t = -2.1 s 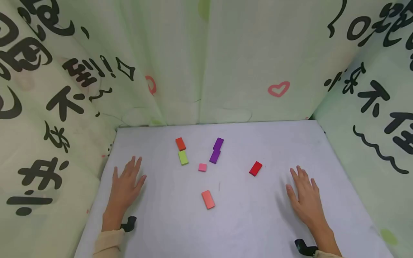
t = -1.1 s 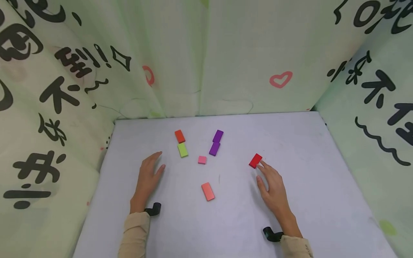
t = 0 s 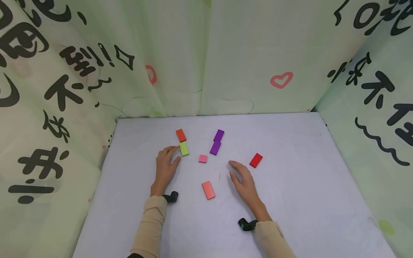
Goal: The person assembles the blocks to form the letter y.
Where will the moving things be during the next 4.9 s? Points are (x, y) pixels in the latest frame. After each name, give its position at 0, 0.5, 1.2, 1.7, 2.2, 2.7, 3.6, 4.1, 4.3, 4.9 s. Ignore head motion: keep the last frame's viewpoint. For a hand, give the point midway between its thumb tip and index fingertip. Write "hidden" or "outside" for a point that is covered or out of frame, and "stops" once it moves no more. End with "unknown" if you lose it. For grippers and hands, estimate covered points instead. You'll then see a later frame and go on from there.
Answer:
left hand: (186, 151) (194, 153) (206, 152) (215, 151) (219, 149) (220, 148) (219, 148) (218, 147) (218, 147) (214, 151)
right hand: (234, 166) (231, 158) (230, 149) (230, 143) (230, 137) (229, 134) (227, 134) stops

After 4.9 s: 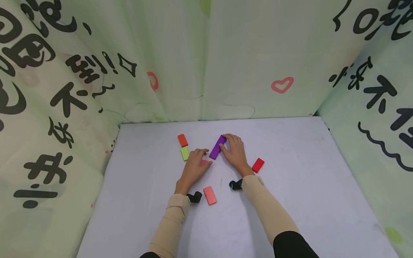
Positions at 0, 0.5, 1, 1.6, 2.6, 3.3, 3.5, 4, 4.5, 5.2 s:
left hand: (215, 155) (210, 162) (212, 163) (214, 161) (215, 158) (216, 156) (216, 156) stops

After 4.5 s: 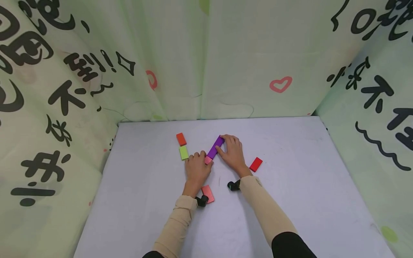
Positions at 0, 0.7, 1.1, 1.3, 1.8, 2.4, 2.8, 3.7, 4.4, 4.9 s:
lime green block: (184, 153) (184, 153) (184, 153) (184, 153) (185, 153) (185, 153) (188, 153) (198, 152) stops
left hand: (214, 158) (212, 158) (200, 154) (191, 154) (190, 155) (190, 155) (194, 156) (205, 154) stops

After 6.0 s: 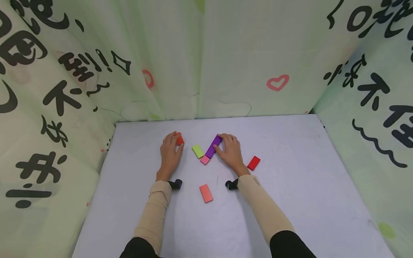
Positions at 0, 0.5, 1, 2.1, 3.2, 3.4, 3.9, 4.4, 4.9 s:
orange block: (180, 140) (180, 139) (181, 139) (191, 140) stops
left hand: (188, 139) (185, 137) (187, 138) (195, 140) stops

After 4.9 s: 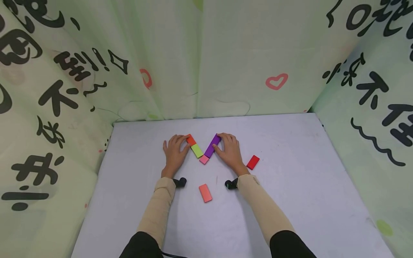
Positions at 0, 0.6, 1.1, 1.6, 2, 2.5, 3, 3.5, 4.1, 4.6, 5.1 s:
salmon pink block: (205, 193) (205, 193) (205, 193) (206, 194) (206, 194) (204, 191) (199, 180) (197, 171) (198, 168) stops
left hand: (195, 140) (195, 155) (206, 176) (212, 189) (211, 190) (209, 189) (205, 179) (203, 171) (203, 168) stops

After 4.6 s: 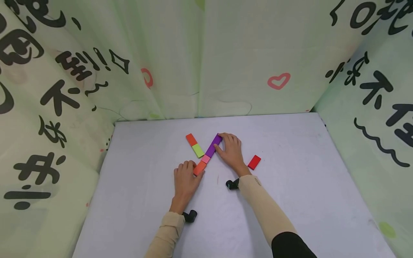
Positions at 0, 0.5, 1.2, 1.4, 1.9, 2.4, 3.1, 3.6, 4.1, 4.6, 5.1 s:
left hand: (205, 168) (206, 166) (209, 162) (209, 162) (208, 161) (209, 161) (206, 164) (206, 165) (204, 162) (197, 145) (200, 145)

